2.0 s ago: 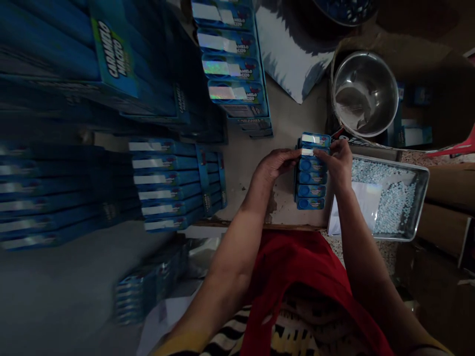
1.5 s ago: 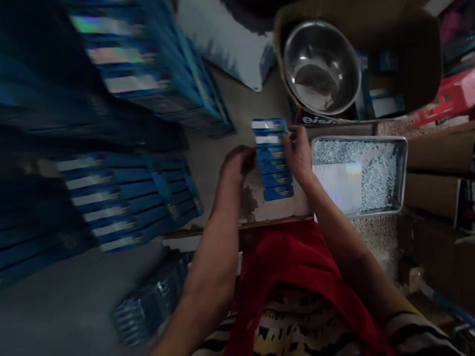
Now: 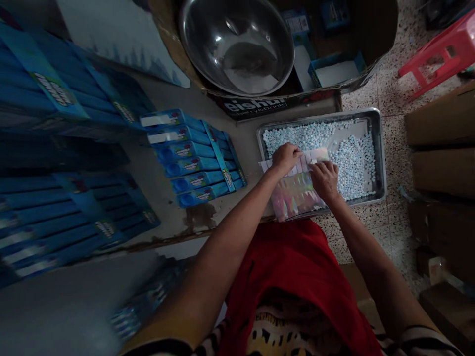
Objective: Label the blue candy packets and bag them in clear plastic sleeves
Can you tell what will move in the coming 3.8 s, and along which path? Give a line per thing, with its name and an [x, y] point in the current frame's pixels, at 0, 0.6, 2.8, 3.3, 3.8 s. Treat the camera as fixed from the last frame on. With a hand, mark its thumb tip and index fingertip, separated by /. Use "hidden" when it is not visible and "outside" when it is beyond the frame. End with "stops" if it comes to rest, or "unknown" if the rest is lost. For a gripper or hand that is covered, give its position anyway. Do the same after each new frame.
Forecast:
holographic label strip: hidden [305, 174] [182, 152] [172, 154] [172, 154]
holographic label strip: hidden [312, 195] hidden [149, 181] [149, 183]
left hand: [300, 154]/[300, 156] [280, 157]/[298, 167] [158, 151]/[175, 153] [109, 188]/[165, 179] [131, 182]/[151, 190]
right hand: [311, 170]/[307, 166] [311, 179]/[315, 180] unknown

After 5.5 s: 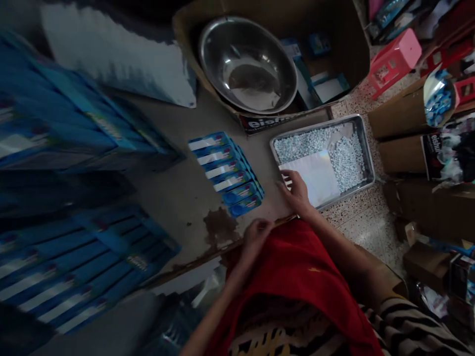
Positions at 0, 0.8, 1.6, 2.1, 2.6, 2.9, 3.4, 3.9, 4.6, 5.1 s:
left hand: [285, 222]/[278, 222] [315, 155]/[314, 158] [316, 154]/[315, 158] [317, 154]/[316, 157] [317, 154]/[315, 157] [316, 154]/[315, 157] [317, 154]/[315, 158] [324, 160]/[319, 146] [323, 166]/[318, 149] [337, 154]/[329, 152]
right hand: [279, 183]/[279, 174] [323, 160]/[317, 151] [323, 162]/[320, 161] [326, 165]/[322, 163] [328, 160]/[324, 154] [325, 159]/[321, 156] [325, 159]/[321, 161] [327, 156]/[324, 156] [337, 146]/[336, 149] [344, 149]/[343, 152]

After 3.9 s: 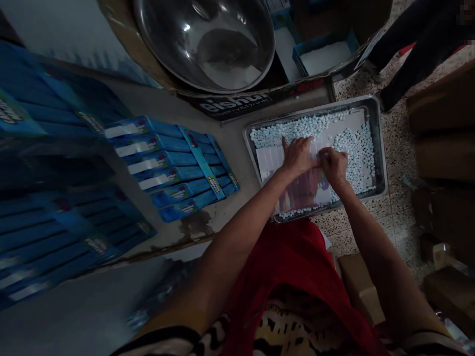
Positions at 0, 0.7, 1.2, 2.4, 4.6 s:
holographic label strip: hidden [329, 146] [324, 152] [92, 252] [138, 205]
holographic label strip: hidden hidden [337, 166] hidden [100, 220]
left hand: [318, 159]/[313, 140] [318, 165]/[314, 143] [317, 154]/[313, 150] [83, 246]/[137, 231] unknown
right hand: [322, 153]/[319, 153] [333, 141]/[333, 145] [333, 148]/[331, 152] [142, 231]/[197, 217] [45, 170]/[149, 190]

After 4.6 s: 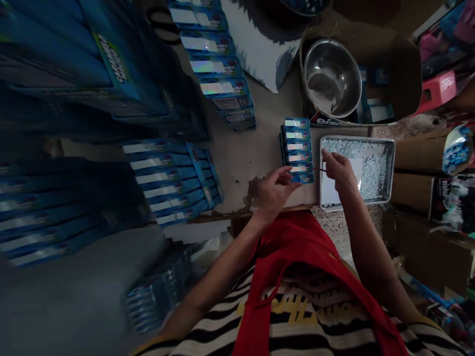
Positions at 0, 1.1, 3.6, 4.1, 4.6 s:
bundle of blue candy packets: [298, 150] [298, 150] hidden [324, 184] [324, 184]
holographic label strip: [321, 170] [296, 181] [127, 237] stops
right hand: [321, 145]/[326, 162] [305, 179]/[312, 173] [215, 195]/[207, 193] [360, 177]/[356, 177] [362, 173]/[362, 172]

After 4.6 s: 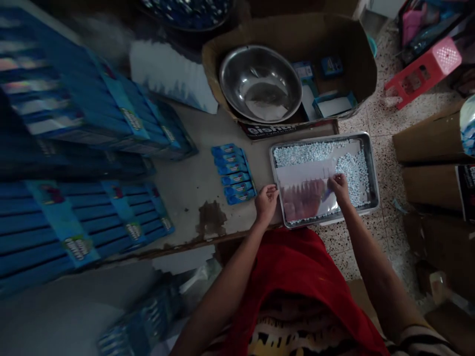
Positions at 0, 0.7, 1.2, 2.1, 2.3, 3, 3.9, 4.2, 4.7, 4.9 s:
holographic label sheet: [307, 190] [327, 186] [311, 177] [304, 204] [293, 214] [248, 224] [191, 221] [199, 217] [279, 198] [292, 194]
left hand: [277, 191]/[274, 187] [307, 183]/[304, 173] [297, 181]/[294, 174] [297, 188]/[297, 188] [287, 194]/[288, 192] [244, 204]/[247, 205] [166, 214]/[173, 211] [176, 208]/[177, 208] [236, 186]/[248, 188] [262, 189]/[266, 184]
right hand: [330, 177]/[333, 176] [355, 174]/[361, 158] [337, 179]/[335, 175] [310, 189]/[308, 177] [292, 191]/[289, 194] [262, 200]/[262, 200] [212, 193]/[230, 186] [216, 190]/[231, 184] [294, 163]/[302, 168] [306, 160]/[310, 153]

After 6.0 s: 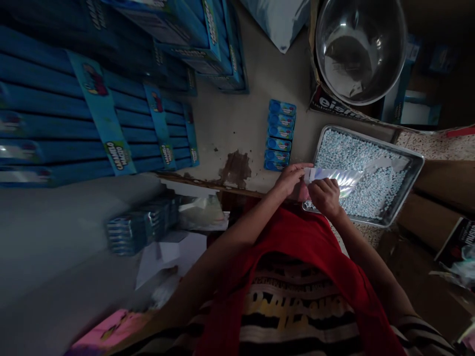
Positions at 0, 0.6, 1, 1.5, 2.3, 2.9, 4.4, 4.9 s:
holographic label strip: [312, 174] [284, 144] [273, 130] [277, 107] [282, 110] [279, 107] stops
holographic label strip: hidden hidden hidden hidden hidden [279, 132] [276, 121] [278, 123]
left hand: [308, 173]/[314, 166] [267, 127]/[283, 143] [268, 124]/[266, 128] [269, 104]/[266, 104] unknown
right hand: [309, 187]/[308, 191] [293, 141]/[303, 153] [280, 124]/[288, 135] [286, 106]/[287, 113] [291, 110]/[300, 114] [294, 99]/[301, 117] [288, 120]/[296, 118] [287, 121]/[298, 122]

